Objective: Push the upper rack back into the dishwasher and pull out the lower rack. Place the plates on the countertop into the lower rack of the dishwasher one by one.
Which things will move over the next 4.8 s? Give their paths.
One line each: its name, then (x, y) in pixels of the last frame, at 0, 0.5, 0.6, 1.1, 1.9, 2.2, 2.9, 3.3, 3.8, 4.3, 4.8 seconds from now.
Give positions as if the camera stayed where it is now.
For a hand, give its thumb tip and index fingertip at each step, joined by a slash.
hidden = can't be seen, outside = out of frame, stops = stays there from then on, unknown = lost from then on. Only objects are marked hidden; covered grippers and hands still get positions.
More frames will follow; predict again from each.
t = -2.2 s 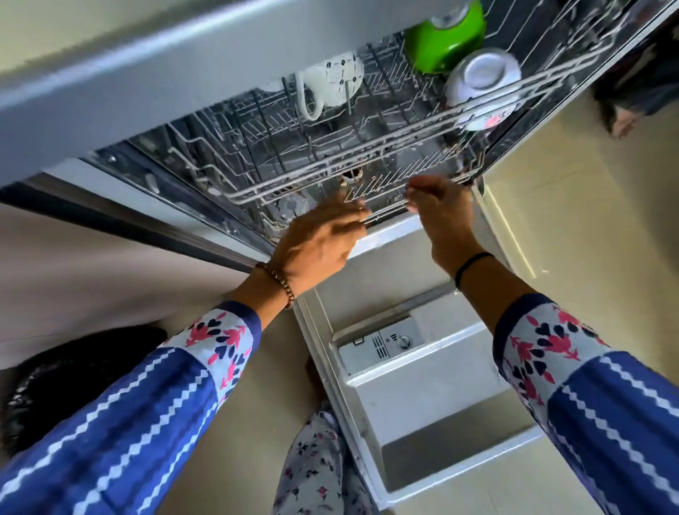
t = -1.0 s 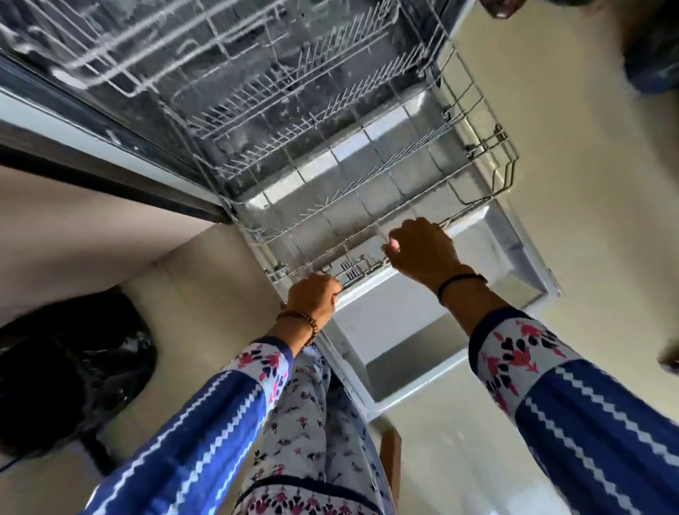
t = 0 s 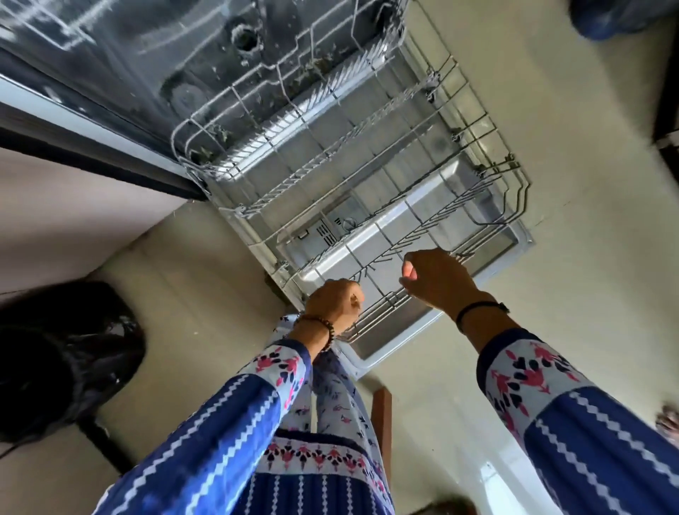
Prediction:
left hand: (355, 302)/(362, 299) (260, 250)/(275, 240) (174, 260)/(191, 245) unknown
right hand: (404, 279)/(406, 275) (295, 238)/(290, 233) (218, 236)/(214, 230) unknown

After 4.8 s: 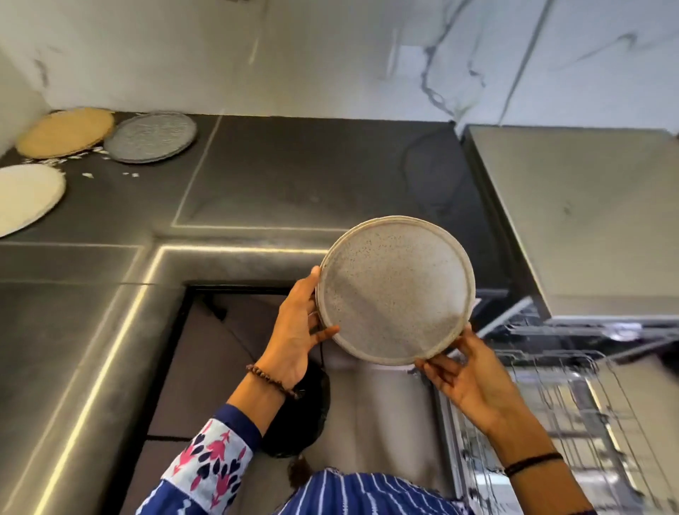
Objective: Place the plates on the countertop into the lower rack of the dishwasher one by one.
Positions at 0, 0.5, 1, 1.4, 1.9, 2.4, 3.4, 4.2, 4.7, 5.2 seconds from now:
beige plate: (396, 290) (558, 389) (550, 440) (520, 474) (512, 488) (509, 482) (515, 486) (517, 479) (531, 471) (531, 471)
left hand: (318, 268)/(334, 276) (492, 357)/(508, 363) (506, 402)/(517, 410) (506, 433)/(510, 434) (502, 451)/(503, 450) (501, 457)/(497, 446) (509, 460)/(503, 446) (507, 461)/(498, 456) (521, 432)/(511, 433) (498, 380)/(500, 384)
right hand: (458, 324)/(433, 333) (601, 436)/(573, 429) (591, 482)/(575, 474) (549, 514)/(546, 512) outside outside outside outside (550, 463)/(549, 460) (526, 393)/(527, 390)

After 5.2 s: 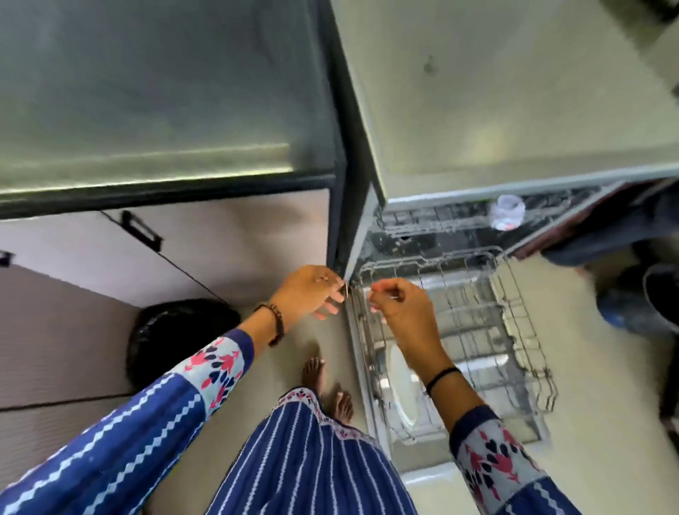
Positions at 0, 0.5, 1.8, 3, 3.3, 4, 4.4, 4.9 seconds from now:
dark speckled plate: hidden outside outside outside outside outside outside (101, 177)
left hand: (338, 285)/(342, 290) (156, 215)/(172, 218) outside outside outside outside outside outside/(28, 129)
right hand: (370, 294)/(372, 291) (198, 206)/(198, 199) outside outside outside outside outside (227, 239)/(210, 254)

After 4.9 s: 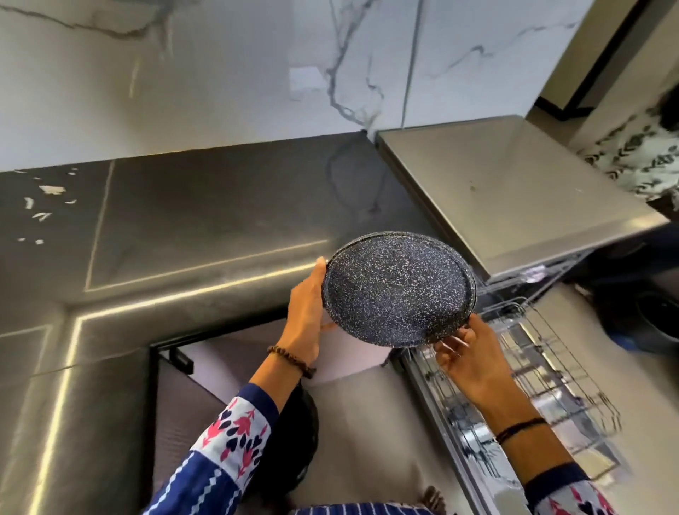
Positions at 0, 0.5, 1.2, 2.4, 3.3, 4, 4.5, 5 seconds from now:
dark speckled plate: (399, 289) (543, 352) (547, 393) (492, 433) (496, 438) (497, 428) (491, 424) (491, 424)
left hand: (323, 258)/(344, 268) (485, 315)/(495, 321) (509, 356)/(511, 363) (488, 401)/(488, 400) (491, 400)/(488, 395) (498, 401)/(489, 394) (503, 394)/(504, 388) (504, 375)/(505, 374)
right hand: (454, 314)/(444, 325) (580, 381)/(573, 383) (581, 428)/(579, 427) (529, 468)/(528, 458) (539, 463)/(538, 460) (535, 460)/(532, 455) (544, 437)/(537, 431) (523, 370)/(517, 368)

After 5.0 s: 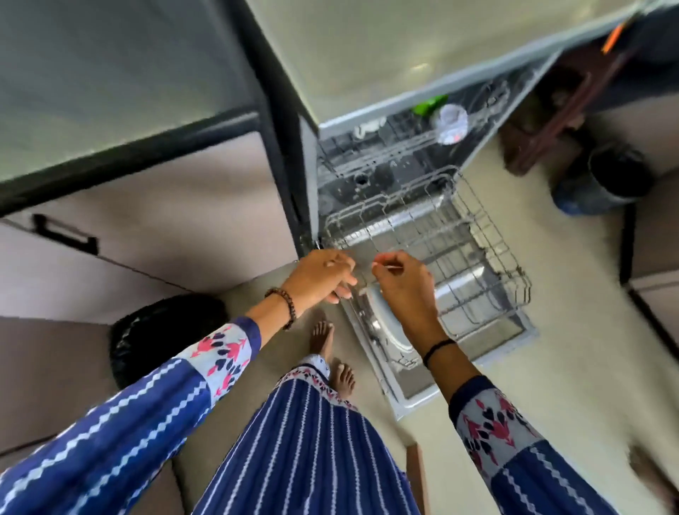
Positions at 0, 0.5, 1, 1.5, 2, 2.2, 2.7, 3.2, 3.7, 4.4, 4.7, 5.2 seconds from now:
left hand: (350, 271)/(355, 269) (66, 265)/(87, 260) outside outside outside outside outside outside unknown
right hand: (377, 262)/(373, 260) (113, 246)/(108, 243) outside outside outside outside outside outside outside outside outside (98, 210)/(74, 213)

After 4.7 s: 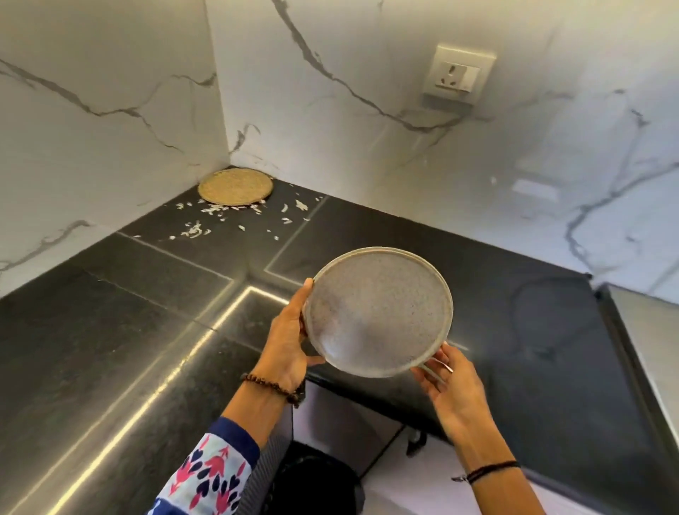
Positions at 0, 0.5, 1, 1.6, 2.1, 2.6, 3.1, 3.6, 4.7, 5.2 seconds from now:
off-white plate: (377, 311) (536, 484) outside outside outside outside outside outside outside hidden
left hand: (313, 281)/(331, 303) (453, 401)/(464, 423) outside outside outside outside outside outside outside outside
right hand: (440, 345)/(426, 343) outside outside outside outside outside outside outside outside outside

